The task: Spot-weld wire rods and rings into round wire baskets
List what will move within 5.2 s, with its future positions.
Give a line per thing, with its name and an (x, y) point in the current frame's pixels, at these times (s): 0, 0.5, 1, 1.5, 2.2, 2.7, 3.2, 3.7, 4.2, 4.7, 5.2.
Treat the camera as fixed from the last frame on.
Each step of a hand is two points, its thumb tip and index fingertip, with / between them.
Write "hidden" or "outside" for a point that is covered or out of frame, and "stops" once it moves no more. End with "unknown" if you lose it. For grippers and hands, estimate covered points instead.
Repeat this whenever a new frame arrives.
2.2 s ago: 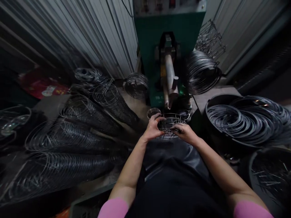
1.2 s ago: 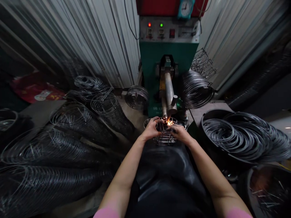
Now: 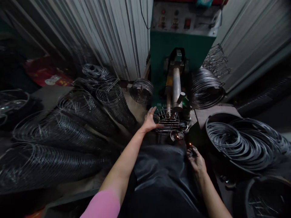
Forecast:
round wire basket: (167, 120) (168, 128) (169, 139) (169, 141) (168, 133) (167, 128) (165, 129) (166, 127) (169, 123) (168, 121) (167, 129)
bunch of short wire rods: (191, 151) (189, 157) (178, 141) (177, 146) (174, 138) (174, 130) (174, 130) (174, 124) (180, 122) (186, 134) (188, 147)
right hand: (193, 148)/(192, 147) (185, 155)/(184, 153) (175, 143)/(174, 141) (173, 147)/(169, 145) (170, 138)/(167, 138) (170, 130)/(167, 129) (171, 130)/(167, 128) (172, 125)/(168, 124) (177, 121)/(175, 121) (184, 134)/(183, 130) (187, 144)/(188, 141)

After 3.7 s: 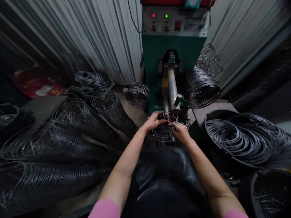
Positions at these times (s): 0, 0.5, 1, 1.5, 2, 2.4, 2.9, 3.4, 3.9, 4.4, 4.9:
round wire basket: (165, 129) (167, 125) (167, 123) (166, 131) (165, 140) (165, 138) (166, 139) (169, 143) (168, 141) (167, 133) (167, 131)
bunch of short wire rods: (173, 126) (179, 123) (186, 134) (189, 147) (192, 151) (198, 154) (194, 157) (174, 148) (175, 145) (175, 136) (174, 131)
left hand: (166, 122)/(163, 112) (167, 125)/(162, 110) (164, 128)/(156, 109) unknown
right hand: (171, 127)/(166, 126) (175, 123)/(173, 123) (183, 135)/(182, 131) (188, 144)/(188, 142) (191, 148)/(190, 144) (198, 149)/(198, 147) (191, 158)/(188, 154) (173, 148)/(168, 146) (171, 147)/(167, 144) (171, 138)/(166, 136) (172, 131)/(167, 129)

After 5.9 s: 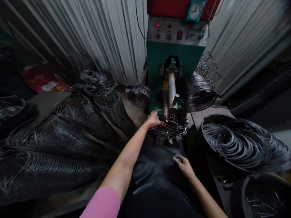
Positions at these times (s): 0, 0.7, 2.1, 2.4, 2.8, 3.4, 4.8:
round wire basket: (167, 124) (166, 132) (163, 132) (163, 136) (158, 154) (156, 157) (160, 148)
bunch of short wire rods: (179, 160) (187, 150) (187, 127) (189, 147) (188, 158) (169, 150) (169, 151)
left hand: (166, 127)/(161, 111) (166, 135)/(162, 116) (156, 140)/(152, 126) (154, 141)/(153, 130) (158, 153)/(157, 138) (156, 158)/(157, 141) (159, 154)/(159, 136)
right hand: (174, 157)/(173, 159) (181, 145)/(178, 146) (183, 122)/(185, 123) (187, 145)/(187, 142) (183, 155)/(183, 154) (167, 153)/(164, 151) (164, 151)/(160, 150)

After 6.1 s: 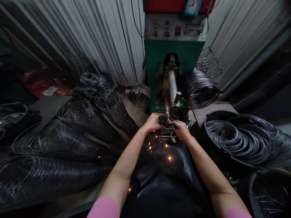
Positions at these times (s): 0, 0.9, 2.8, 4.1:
round wire basket: (166, 127) (165, 125) (165, 120) (162, 167)
bunch of short wire rods: (174, 126) (180, 130) hidden (184, 170)
left hand: (165, 129)/(164, 117) (164, 124)/(163, 114) (155, 113)/(157, 114) (156, 149)/(155, 144)
right hand: (170, 126)/(167, 126) (175, 130)/(174, 127) (174, 113)/(171, 112) (181, 170)/(180, 172)

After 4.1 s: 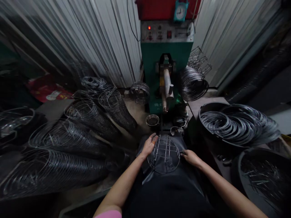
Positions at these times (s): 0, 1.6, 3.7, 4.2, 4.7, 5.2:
large wire ring: hidden hidden (213, 116) (198, 122) (182, 129) (164, 137)
small wire ring: hidden hidden hidden (139, 99) (115, 105) (139, 146)
left hand: (157, 137)/(157, 134) (159, 146)/(157, 140) (148, 107)/(145, 102) (145, 108)/(146, 108) (118, 98)/(117, 95) (144, 138)/(146, 138)
right hand: (181, 154)/(180, 156) (219, 120)/(224, 120) (209, 100)/(210, 100) unknown

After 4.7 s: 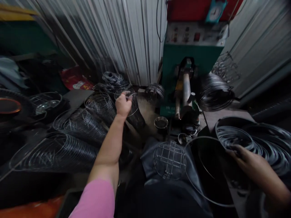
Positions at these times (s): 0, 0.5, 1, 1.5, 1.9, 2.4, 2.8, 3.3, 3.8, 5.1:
round wire basket: (170, 160) (170, 160) (170, 160) (170, 160) (169, 160) (169, 160) (170, 161) (169, 165) (170, 162) (177, 162)
large wire ring: (194, 143) (173, 147) (170, 162) (170, 161) (169, 162) (169, 162) (169, 163) (169, 165) (170, 163) (177, 161)
small wire ring: (129, 104) (144, 149) (147, 157) (146, 155) (145, 154) (143, 153) (142, 155) (141, 164) (147, 157) hidden
left hand: (133, 98)/(132, 95) (151, 142)/(153, 142) (156, 150)/(157, 147) (157, 151)/(157, 146) (154, 163)/(157, 149) (156, 176)/(156, 148) (158, 176)/(156, 148) (155, 165)/(153, 150) (158, 154)/(159, 147) unknown

